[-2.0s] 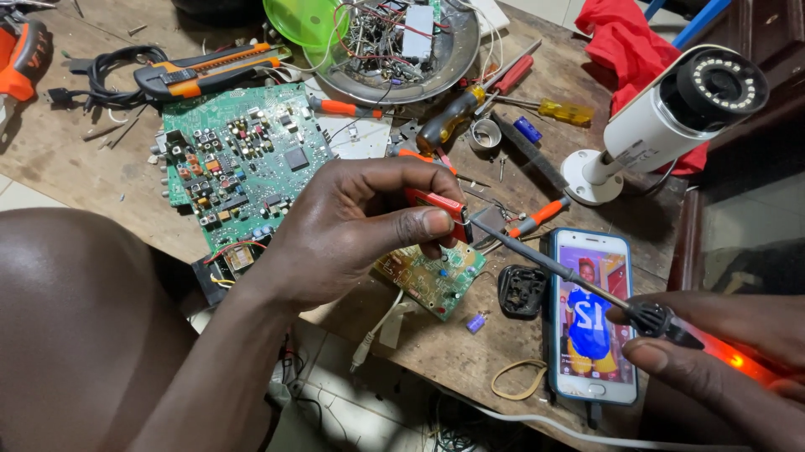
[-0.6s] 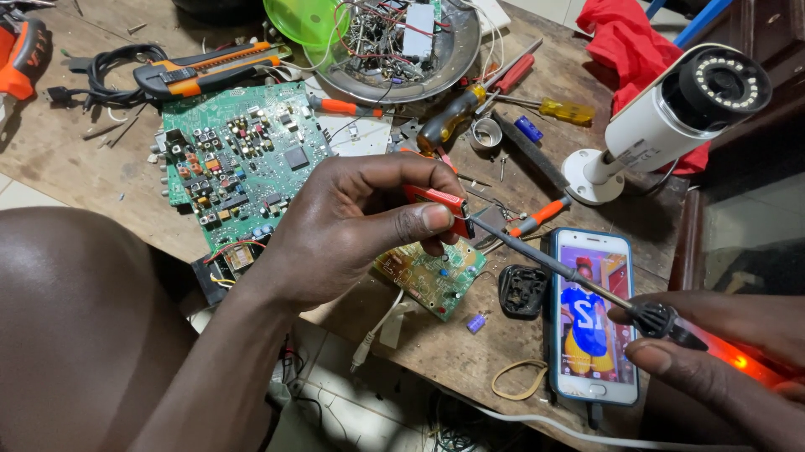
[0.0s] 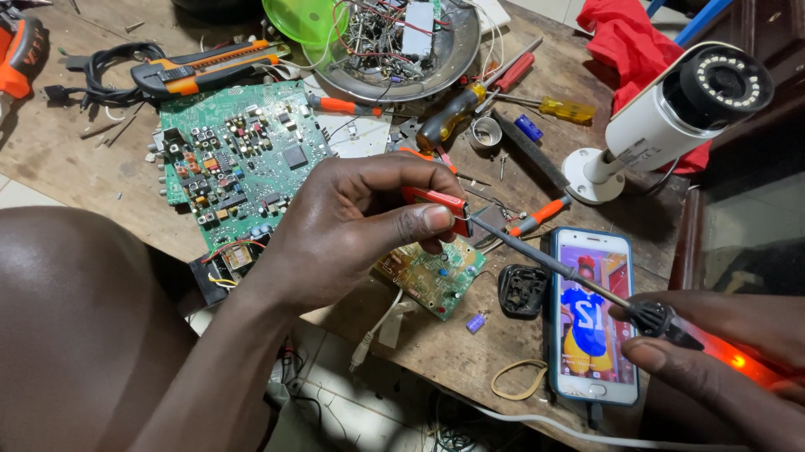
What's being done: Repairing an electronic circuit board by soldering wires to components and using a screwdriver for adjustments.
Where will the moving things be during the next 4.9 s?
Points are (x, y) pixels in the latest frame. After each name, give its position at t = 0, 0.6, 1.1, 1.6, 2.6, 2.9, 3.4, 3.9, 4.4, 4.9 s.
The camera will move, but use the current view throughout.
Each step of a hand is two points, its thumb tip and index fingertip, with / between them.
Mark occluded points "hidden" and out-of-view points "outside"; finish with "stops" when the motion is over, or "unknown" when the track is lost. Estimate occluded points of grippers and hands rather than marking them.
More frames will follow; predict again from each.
flat red battery: (439, 207) (437, 206) (435, 201) (435, 200) (429, 197) (428, 197) stops
soldering iron with glowing orange handle: (644, 315) (638, 311) (639, 308) (636, 307) (630, 302) (627, 301) (623, 300) stops
left hand: (446, 223)/(459, 200) (442, 221)/(455, 191) (440, 213)/(455, 188) (440, 213)/(455, 188) (439, 209)/(452, 187) (438, 211)/(451, 185) (437, 208)/(450, 183) (437, 207)/(449, 186) (436, 207)/(447, 184) (436, 209)/(446, 180)
right hand: (644, 355)/(616, 324) (634, 350)/(613, 306) (635, 347)/(612, 296) (635, 342)/(613, 295) (620, 336)/(609, 291) (623, 341)/(617, 299) (618, 340)/(617, 299) (617, 338)/(607, 298) (612, 338)/(622, 289) (614, 341)/(610, 299)

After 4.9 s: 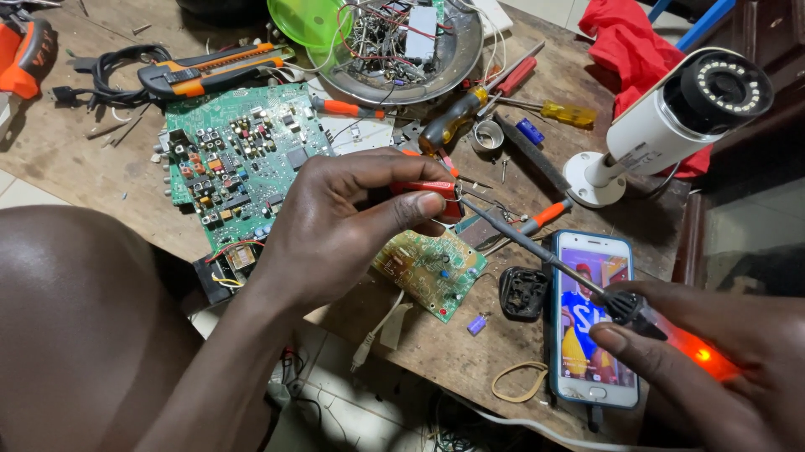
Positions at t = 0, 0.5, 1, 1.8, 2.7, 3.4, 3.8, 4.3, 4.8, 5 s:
flat red battery: (426, 195) (418, 188) (419, 190) (425, 203) (422, 204) (422, 204) (422, 203) (420, 205) (418, 210) (411, 215)
left hand: (439, 211)/(449, 181) (436, 209)/(445, 180) (433, 209)/(444, 178) (426, 206)/(446, 185) (421, 206)/(429, 183) (423, 205)/(430, 184) (424, 205)/(433, 182) (426, 204)/(431, 182) (423, 206)/(430, 193) (414, 213)/(416, 197)
right hand: (616, 344)/(612, 302) (608, 346)/(590, 327) (603, 345)/(600, 314) (618, 335)/(575, 329) (620, 338)/(582, 326) (619, 337)/(592, 319) (623, 334)/(595, 317) (622, 334)/(596, 314) (626, 342)/(595, 301) (616, 351)/(598, 310)

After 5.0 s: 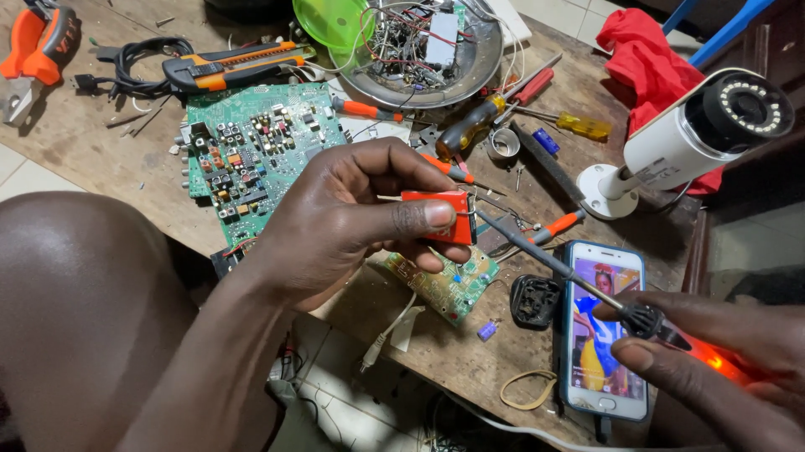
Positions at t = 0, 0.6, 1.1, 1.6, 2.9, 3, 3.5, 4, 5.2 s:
flat red battery: (439, 216) (428, 226) (428, 227) (432, 218) (431, 216) (432, 216) (428, 213) (425, 217) (420, 184)
soldering iron with glowing orange handle: (636, 318) (631, 326) (629, 326) (631, 313) (631, 311) (631, 312) (622, 307) (618, 312) (659, 272)
left hand: (443, 214)/(444, 198) (437, 234)/(436, 216) (438, 234)/(440, 216) (442, 220)/(445, 205) (440, 217)/(447, 199) (441, 216)/(446, 200) (441, 216)/(447, 200) (439, 221)/(438, 205) (423, 184)/(432, 166)
right hand: (632, 361)/(614, 319) (625, 369)/(611, 320) (626, 368)/(619, 319) (626, 355)/(622, 307) (628, 354)/(620, 305) (630, 354)/(622, 305) (619, 349)/(618, 298) (612, 352)/(617, 306) (643, 305)/(649, 267)

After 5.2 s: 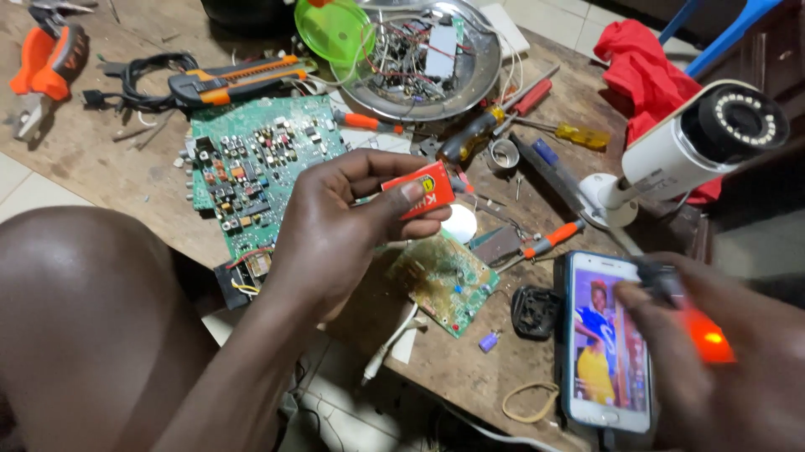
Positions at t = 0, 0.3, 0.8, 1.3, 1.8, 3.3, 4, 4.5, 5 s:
flat red battery: (418, 191) (418, 186) (428, 205) (422, 220) (424, 194) (436, 182) (434, 184) (438, 182) (447, 172)
soldering iron with glowing orange handle: (654, 276) (635, 281) (623, 291) (622, 285) (610, 293) (598, 308) (603, 307) (598, 307) (595, 308)
left hand: (420, 191)/(429, 173) (416, 196)/(429, 162) (436, 210)/(445, 185) (412, 233)/(433, 206) (417, 194)/(439, 166) (418, 194)/(453, 180) (434, 198)/(450, 171) (423, 197)/(440, 170) (428, 197)/(423, 183)
right hand: (638, 309)/(644, 272) (624, 320)/(630, 285) (611, 331)/(609, 291) (613, 324)/(625, 302) (605, 336)/(625, 336) (588, 345)/(607, 327) (590, 345)/(603, 323) (594, 342)/(602, 325) (584, 338)/(600, 313)

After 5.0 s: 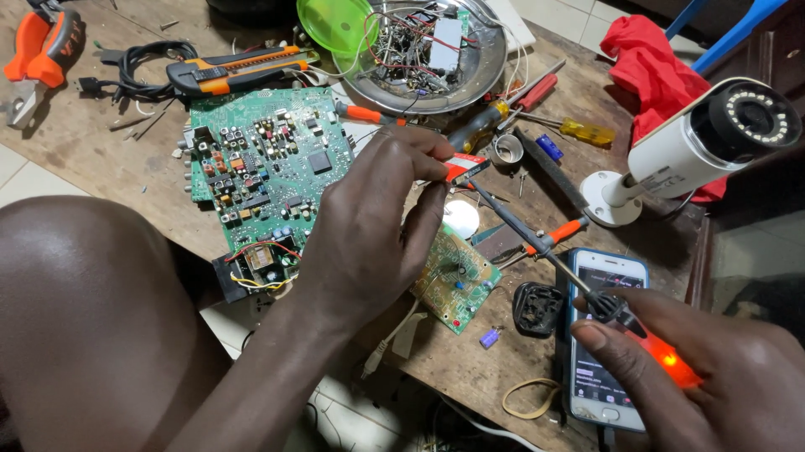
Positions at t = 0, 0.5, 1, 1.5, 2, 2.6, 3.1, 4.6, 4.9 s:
flat red battery: (458, 166) (458, 165) (457, 165) (454, 164) (453, 165) (452, 165) (453, 167) (449, 170) (439, 171)
left hand: (438, 191)/(435, 176) (438, 187)/(432, 182) (438, 183)/(434, 178) (434, 172)/(432, 187) (436, 177)/(432, 188) (436, 181)/(434, 186) (435, 176)/(433, 185) (447, 185)/(452, 163) (432, 164)/(452, 144)

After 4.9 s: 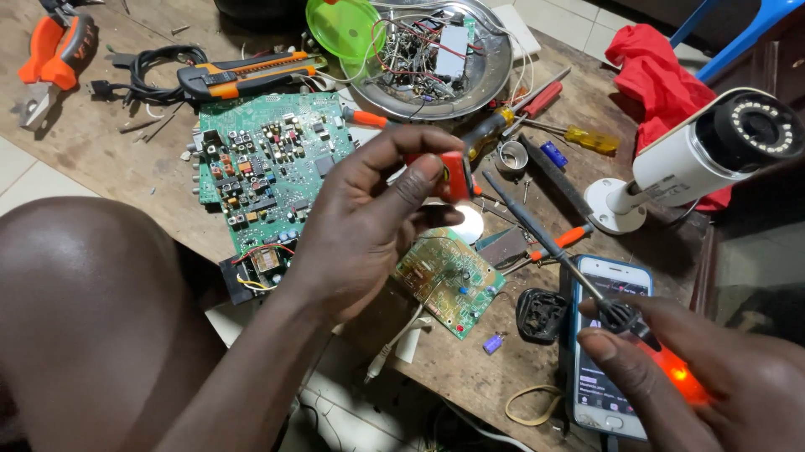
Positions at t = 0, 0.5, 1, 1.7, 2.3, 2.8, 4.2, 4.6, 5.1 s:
flat red battery: (444, 175) (441, 182) (443, 185) (440, 184) (426, 180) (423, 180) (427, 184) (425, 182) (430, 186)
soldering iron with glowing orange handle: (614, 315) (607, 318) (604, 320) (607, 321) (606, 323) (596, 324) (609, 319) (606, 322) (606, 325)
left hand: (437, 167)/(457, 148) (435, 163)/(462, 153) (440, 167)/(467, 158) (442, 173)/(464, 155) (437, 181)/(443, 135) (433, 182)/(437, 138) (448, 203)/(447, 177) (446, 202)/(446, 177) (443, 202)/(453, 180)
right hand: (602, 346)/(596, 316) (593, 350)/(595, 326) (592, 352)/(595, 331) (594, 353)/(603, 323) (590, 357)/(600, 319) (583, 363)/(587, 327) (597, 355)/(604, 311) (595, 361)/(597, 318) (597, 365)/(601, 323)

